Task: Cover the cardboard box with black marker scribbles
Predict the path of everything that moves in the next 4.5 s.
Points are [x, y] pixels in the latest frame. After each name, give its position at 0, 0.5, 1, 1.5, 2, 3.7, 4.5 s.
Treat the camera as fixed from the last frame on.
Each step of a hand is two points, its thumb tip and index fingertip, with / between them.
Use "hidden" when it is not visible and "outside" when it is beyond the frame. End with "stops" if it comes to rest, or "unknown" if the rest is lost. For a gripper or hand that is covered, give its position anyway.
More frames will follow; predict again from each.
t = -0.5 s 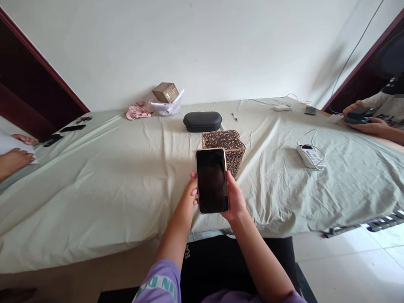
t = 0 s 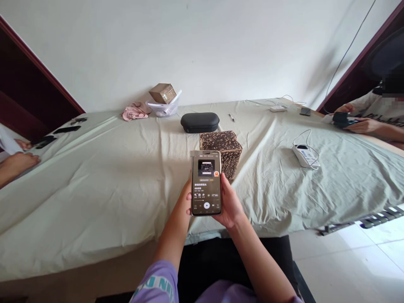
scribbled cardboard box: hidden [216, 153] [203, 149] [217, 151] [230, 162] [228, 201] [227, 195]
black smartphone: [206, 183] [235, 177] [244, 186] [249, 196] stops
right hand: [218, 169]/[194, 175] [247, 169]/[235, 174] [249, 178]/[246, 176] [233, 187]/[240, 167] unknown

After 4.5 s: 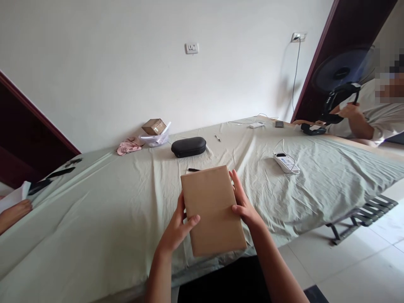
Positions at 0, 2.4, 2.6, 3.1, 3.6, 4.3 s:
scribbled cardboard box: [213, 210] [204, 196] [202, 191] [199, 219] [212, 210] [186, 203]
left hand: [196, 212]/[188, 189] [201, 213]/[173, 188] [215, 212]/[168, 190] [185, 205]/[173, 189] [185, 212]/[183, 184] [168, 205]/[168, 198]
right hand: [232, 206]/[233, 170] [220, 211]/[222, 172] [214, 211]/[229, 169] [220, 211]/[213, 183] [224, 204]/[222, 174] [223, 214]/[216, 178]

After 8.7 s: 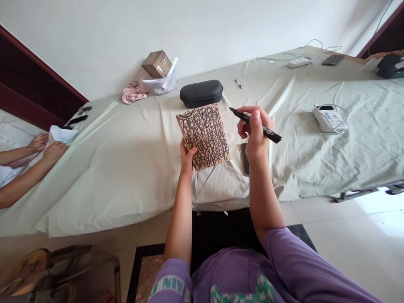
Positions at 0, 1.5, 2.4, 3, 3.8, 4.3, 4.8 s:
scribbled cardboard box: [204, 136] [216, 123] [212, 119] [212, 117] [180, 117] [181, 120] [191, 123]
black marker: [256, 125] [224, 161] [230, 157] [228, 157] [237, 120] [231, 118] [224, 115]
left hand: [195, 147]/[187, 136] [180, 138]/[187, 131] [203, 132]/[200, 128] [201, 134]/[200, 126] [175, 135]/[173, 129] [176, 136]/[174, 131] [189, 141]/[176, 128]
right hand: [252, 110]/[235, 115] [211, 155]/[211, 156] [213, 150]/[217, 155] [210, 150]/[216, 155] [235, 120]/[234, 113] [211, 128]/[214, 127] [222, 112]/[225, 119]

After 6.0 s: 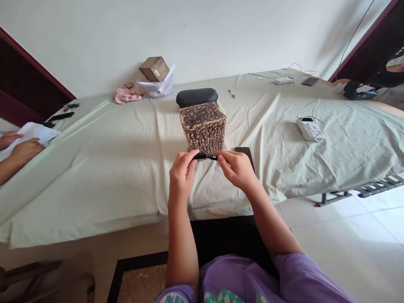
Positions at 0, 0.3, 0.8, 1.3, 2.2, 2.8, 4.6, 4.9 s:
black smartphone: [245, 158] [245, 158] [245, 158] [245, 158] [245, 158] [240, 164] [232, 145] [248, 156]
black marker: [213, 157] [211, 158] [212, 158] [216, 159] [232, 136] [229, 132] stops
black marker cap: [200, 156] [201, 157] [203, 158] [208, 157] hidden hidden hidden hidden
left hand: [194, 160]/[200, 151] [196, 161]/[204, 152] [198, 160]/[205, 146] [204, 158]/[210, 147] [201, 151]/[187, 130] [203, 154]/[191, 134] unknown
right hand: [218, 156]/[211, 158] [216, 158]/[212, 162] [213, 158]/[214, 166] [215, 158]/[211, 163] [228, 132]/[226, 126] [233, 160]/[238, 157] [241, 135]/[222, 139] [252, 145]/[248, 147]

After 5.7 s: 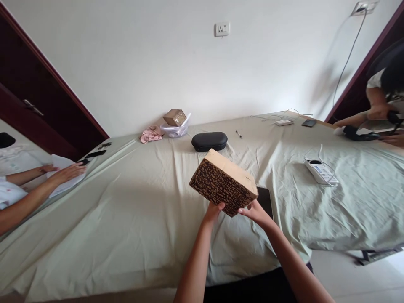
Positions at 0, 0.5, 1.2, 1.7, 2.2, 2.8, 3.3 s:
scribbled cardboard box: [223, 183] [222, 150] [222, 141] [236, 138] [227, 154] [235, 158] [230, 153]
left hand: [223, 202]/[222, 192] [208, 173]/[201, 158] [214, 166]/[208, 157] [209, 161]/[191, 142] [216, 178]/[194, 139] [220, 172]/[224, 145] [215, 150]/[208, 142]
right hand: [237, 207]/[239, 180] [250, 163]/[251, 131] [252, 152]/[262, 123] [243, 159]/[255, 123] [243, 169]/[244, 127] [259, 136]/[242, 136] [257, 164]/[248, 143]

